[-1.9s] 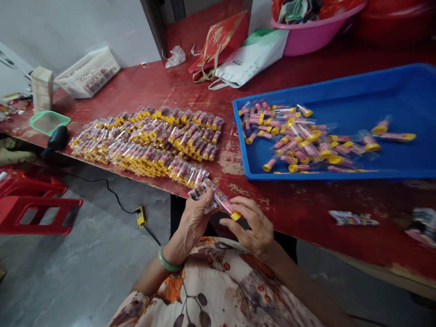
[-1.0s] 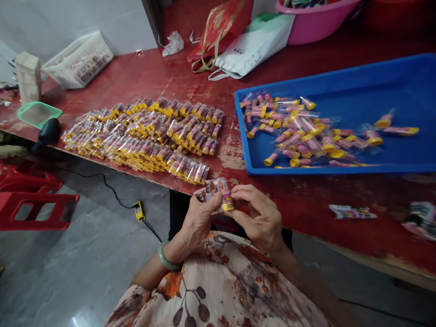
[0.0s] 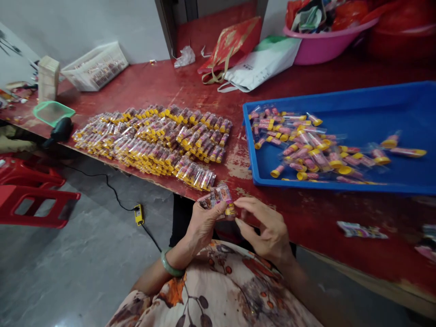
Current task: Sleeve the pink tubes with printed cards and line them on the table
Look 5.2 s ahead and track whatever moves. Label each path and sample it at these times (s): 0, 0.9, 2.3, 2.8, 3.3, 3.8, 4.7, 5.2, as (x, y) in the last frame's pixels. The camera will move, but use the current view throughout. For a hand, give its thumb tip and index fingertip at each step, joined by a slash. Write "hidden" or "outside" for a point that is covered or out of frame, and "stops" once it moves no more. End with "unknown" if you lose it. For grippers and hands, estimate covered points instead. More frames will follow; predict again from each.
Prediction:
stack of printed card sleeves: (208, 200) (171, 192) (217, 192) (215, 189) (217, 192) (214, 196) (208, 195) (207, 193)
pink tube with yellow cap: (227, 201) (177, 157) hidden hidden hidden hidden hidden hidden
pink tube with yellow cap: hidden hidden (243, 214) (257, 207) (253, 212) (249, 213) (239, 214) (249, 217)
left hand: (228, 202)/(226, 196) (175, 186)/(180, 190) (232, 193)/(223, 191) (225, 186)/(220, 185) (228, 183)/(227, 188) (226, 187)/(223, 189) (223, 191)/(222, 192) (220, 187)/(219, 187)
right hand: (238, 217)/(234, 205) (171, 155)/(178, 152) (237, 193)/(235, 200) (260, 196)/(256, 197) (261, 221)/(264, 212) (256, 223)/(262, 216) (240, 228)/(245, 224) (251, 228)/(262, 225)

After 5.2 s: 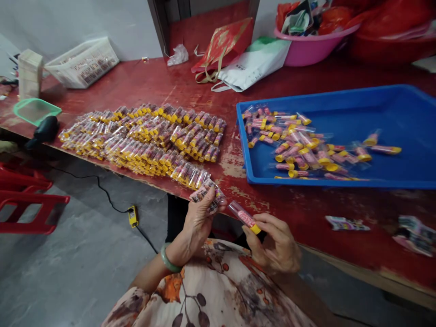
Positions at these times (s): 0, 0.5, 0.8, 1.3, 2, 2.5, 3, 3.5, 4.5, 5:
stack of printed card sleeves: (203, 194) (205, 196) (207, 199) (208, 199) (207, 202) (211, 204) (219, 209) (223, 213) stops
pink tube with yellow cap: (245, 217) (244, 224) (242, 221) (240, 218) (238, 220) (235, 213) (238, 209) (241, 209) (242, 217) (240, 219)
left hand: (216, 188)/(214, 188) (216, 188)/(219, 191) (220, 190)/(220, 192) (224, 197)/(222, 194) (220, 194)/(220, 194) (233, 207)/(229, 202) (241, 218)/(239, 211) (247, 227)/(243, 214) (243, 226)/(243, 219) (243, 230)/(241, 220)
right hand: (247, 228)/(257, 224) (248, 234)/(258, 232) (244, 232)/(247, 234) (242, 230)/(240, 228) (241, 229)/(240, 231) (237, 229)/(242, 223) (246, 223)/(244, 210) (251, 226)/(247, 216) (242, 230)/(245, 200) (242, 233)/(241, 203)

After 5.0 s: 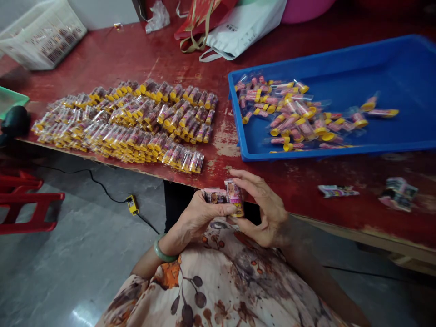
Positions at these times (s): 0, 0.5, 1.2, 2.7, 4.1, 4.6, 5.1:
stack of printed card sleeves: (215, 196) (213, 196) (213, 198) (202, 195) (197, 190) stops
pink tube with yellow cap: (234, 197) (234, 197) (233, 197) (221, 193) (215, 188) stops
left hand: (237, 208)/(235, 198) (235, 205)/(234, 197) (234, 207)/(234, 195) (223, 202)/(221, 193) (215, 191)/(218, 189) (221, 199)/(218, 193) (220, 198)/(219, 191)
right hand: (236, 211)/(234, 181) (239, 210)/(237, 184) (244, 212)/(237, 189) (228, 205)/(220, 185) (223, 202)/(219, 192) (225, 206)/(220, 202) (225, 207)/(219, 203)

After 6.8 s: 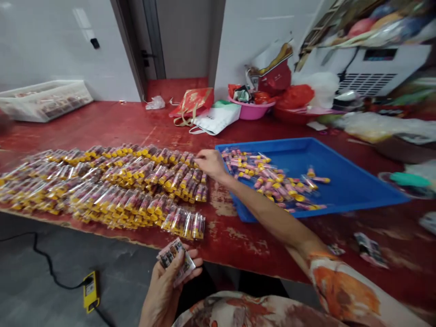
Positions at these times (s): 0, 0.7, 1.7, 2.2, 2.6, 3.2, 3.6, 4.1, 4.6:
stack of printed card sleeves: (176, 260) (234, 240) hidden hidden hidden (347, 303) (302, 261) (285, 246) (279, 248)
pink tube with yellow cap: hidden hidden hidden hidden hidden outside outside (368, 294) (324, 261)
left hand: (189, 251)/(187, 246) (254, 240)/(251, 234) unknown
right hand: (194, 160)/(197, 156) (289, 188)/(282, 185) outside unknown

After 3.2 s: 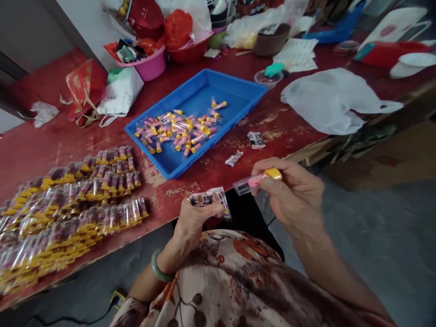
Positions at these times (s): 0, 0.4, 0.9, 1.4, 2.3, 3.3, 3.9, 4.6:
stack of printed card sleeves: (208, 201) (186, 193) (177, 190) (172, 194) (174, 200) (166, 208) (130, 237) (142, 227)
pink tube with yellow cap: (257, 181) (220, 202) (205, 193) (187, 189) (186, 192) (174, 197) (150, 206) (144, 205)
left hand: (226, 205)/(220, 201) (193, 186)/(194, 188) (188, 182)/(189, 184) (182, 185)/(187, 185) (188, 196)/(192, 194) (178, 202)/(183, 202) (136, 222)/(147, 223) (148, 219)/(153, 217)
right hand: (255, 178)/(256, 168) (225, 203)/(225, 194) (206, 201)/(207, 190) (204, 202)/(198, 189) (202, 200)/(194, 198) (192, 206)/(185, 204) (147, 203)/(154, 194) (185, 154)/(185, 157)

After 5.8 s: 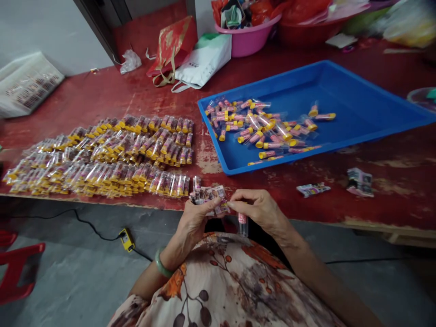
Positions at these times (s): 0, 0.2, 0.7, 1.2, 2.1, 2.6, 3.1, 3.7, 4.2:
stack of printed card sleeves: (208, 197) (202, 195) (202, 194) (200, 198) (207, 204) (206, 204) (208, 207) stops
pink tube with yellow cap: (243, 221) (242, 209) (244, 216) (233, 217) (226, 206) (226, 205) (227, 210) stops
left hand: (222, 198)/(217, 192) (215, 194)/(208, 188) (218, 192)/(213, 191) (217, 195)/(214, 195) (223, 207)/(222, 202) (223, 205)/(223, 201) (227, 210)/(225, 206) (228, 212)/(227, 207) (231, 215)/(228, 209)
right hand: (232, 202)/(233, 209) (246, 206)/(240, 204) (248, 222)/(250, 215) (232, 226)/(243, 222) (231, 221)/(237, 209) (240, 221)/(237, 216) (238, 235)/(226, 235) (237, 229)/(233, 225) (240, 224)/(236, 221)

